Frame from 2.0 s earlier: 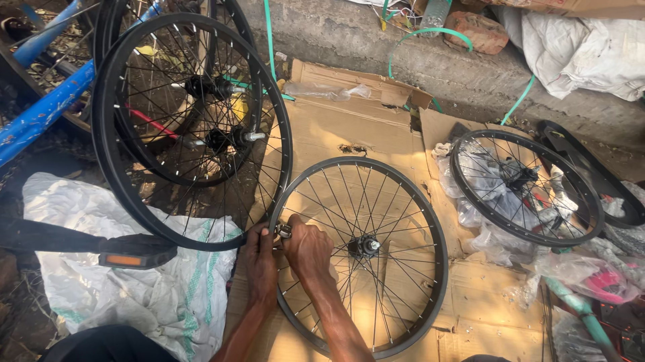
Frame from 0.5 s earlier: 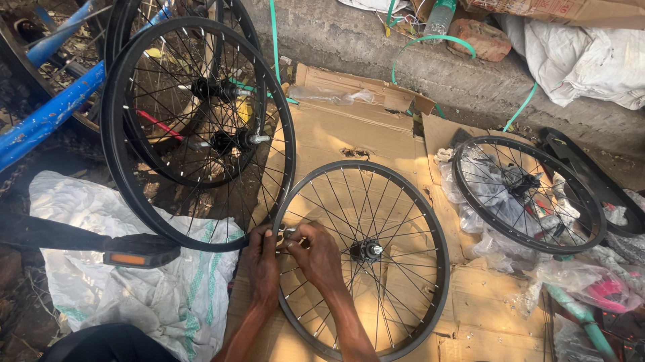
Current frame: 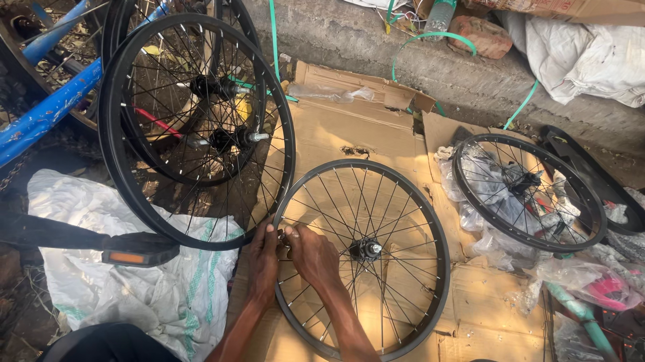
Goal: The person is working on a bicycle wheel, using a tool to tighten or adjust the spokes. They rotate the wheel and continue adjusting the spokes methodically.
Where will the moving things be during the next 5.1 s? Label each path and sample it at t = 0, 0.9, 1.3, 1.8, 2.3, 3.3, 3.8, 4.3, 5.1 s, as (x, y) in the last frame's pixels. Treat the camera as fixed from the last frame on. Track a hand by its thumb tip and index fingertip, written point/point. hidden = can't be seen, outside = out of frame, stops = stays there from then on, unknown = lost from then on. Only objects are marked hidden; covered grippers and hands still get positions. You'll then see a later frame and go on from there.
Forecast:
round metal spoke wrench: (285, 236) (290, 228) (289, 229) (288, 228) (290, 226) (287, 227) (298, 230) (289, 227) (302, 230)
right hand: (287, 231)/(292, 238) (285, 227)/(287, 210) (282, 233)/(289, 226) (286, 234)/(293, 222) (284, 236)/(289, 223) (284, 238)/(290, 226) (293, 234)/(297, 223) (286, 234)/(295, 226) (294, 239)/(302, 224)

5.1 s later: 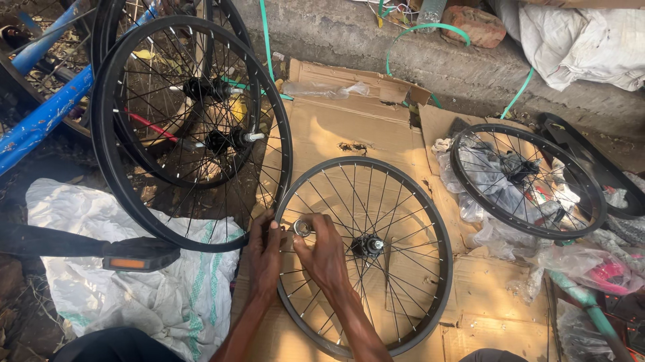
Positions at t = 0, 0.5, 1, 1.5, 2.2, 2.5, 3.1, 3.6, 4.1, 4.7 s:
round metal spoke wrench: (302, 227) (290, 221) (290, 225) (289, 226) (290, 226) (290, 225) (288, 228) (289, 228) (290, 228) (298, 228)
left hand: (274, 224)/(276, 214) (277, 229)/(281, 220) (271, 227)/(280, 222) (269, 228)/(277, 224) (269, 228)/(280, 228) stops

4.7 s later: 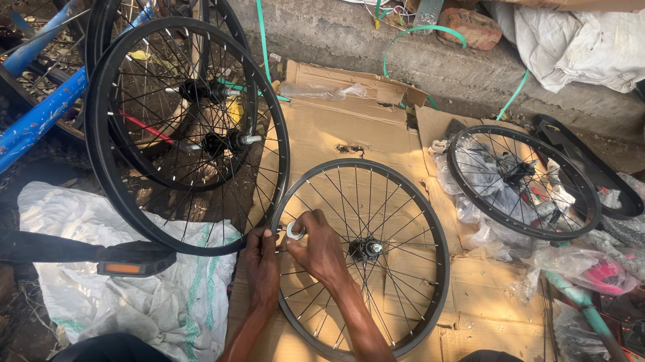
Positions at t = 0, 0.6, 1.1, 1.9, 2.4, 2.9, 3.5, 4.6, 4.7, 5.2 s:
round metal spoke wrench: (295, 230) (293, 216) (292, 216) (289, 217) (286, 228) (289, 227) (287, 228) (291, 231) (291, 234) (293, 242)
left hand: (267, 233)/(276, 234) (269, 232)/(278, 233) (269, 233)/(279, 232) (271, 234)/(277, 235) (269, 230)/(281, 220) (269, 231)/(282, 220) (269, 231)/(280, 221) (272, 233)/(283, 228) (271, 229)/(281, 232) (275, 229)/(282, 218)
right hand: (288, 237)/(299, 227) (286, 220)/(301, 212) (291, 221)/(300, 219) (288, 225)/(292, 211) (286, 231)/(292, 224) (285, 234)/(295, 222) (287, 232)/(292, 227) (286, 235)/(297, 233) (287, 238)/(297, 236) (287, 251)/(297, 244)

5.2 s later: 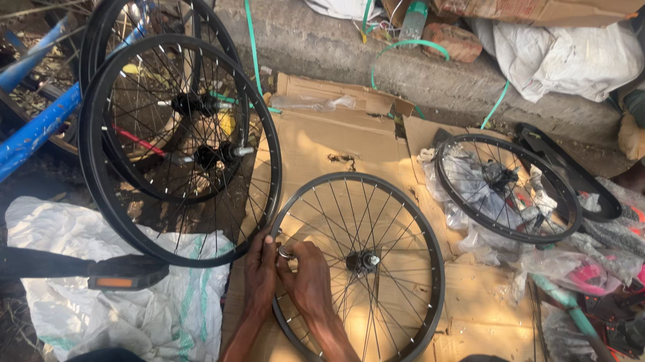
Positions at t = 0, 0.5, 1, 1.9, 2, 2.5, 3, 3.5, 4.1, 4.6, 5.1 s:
round metal spoke wrench: (286, 251) (286, 235) (284, 238) (282, 238) (284, 240) (282, 240) (279, 242) (280, 240) (295, 240) (281, 240) (283, 240)
right hand: (280, 260)/(289, 253) (280, 243)/(290, 225) (284, 241)/(295, 238) (280, 242)/(293, 234) (281, 241)/(292, 236) (281, 243)/(294, 236) (275, 252)/(285, 244) (279, 237)/(287, 240) (288, 251)/(295, 232) (281, 248)/(286, 235) (278, 247)/(282, 236)

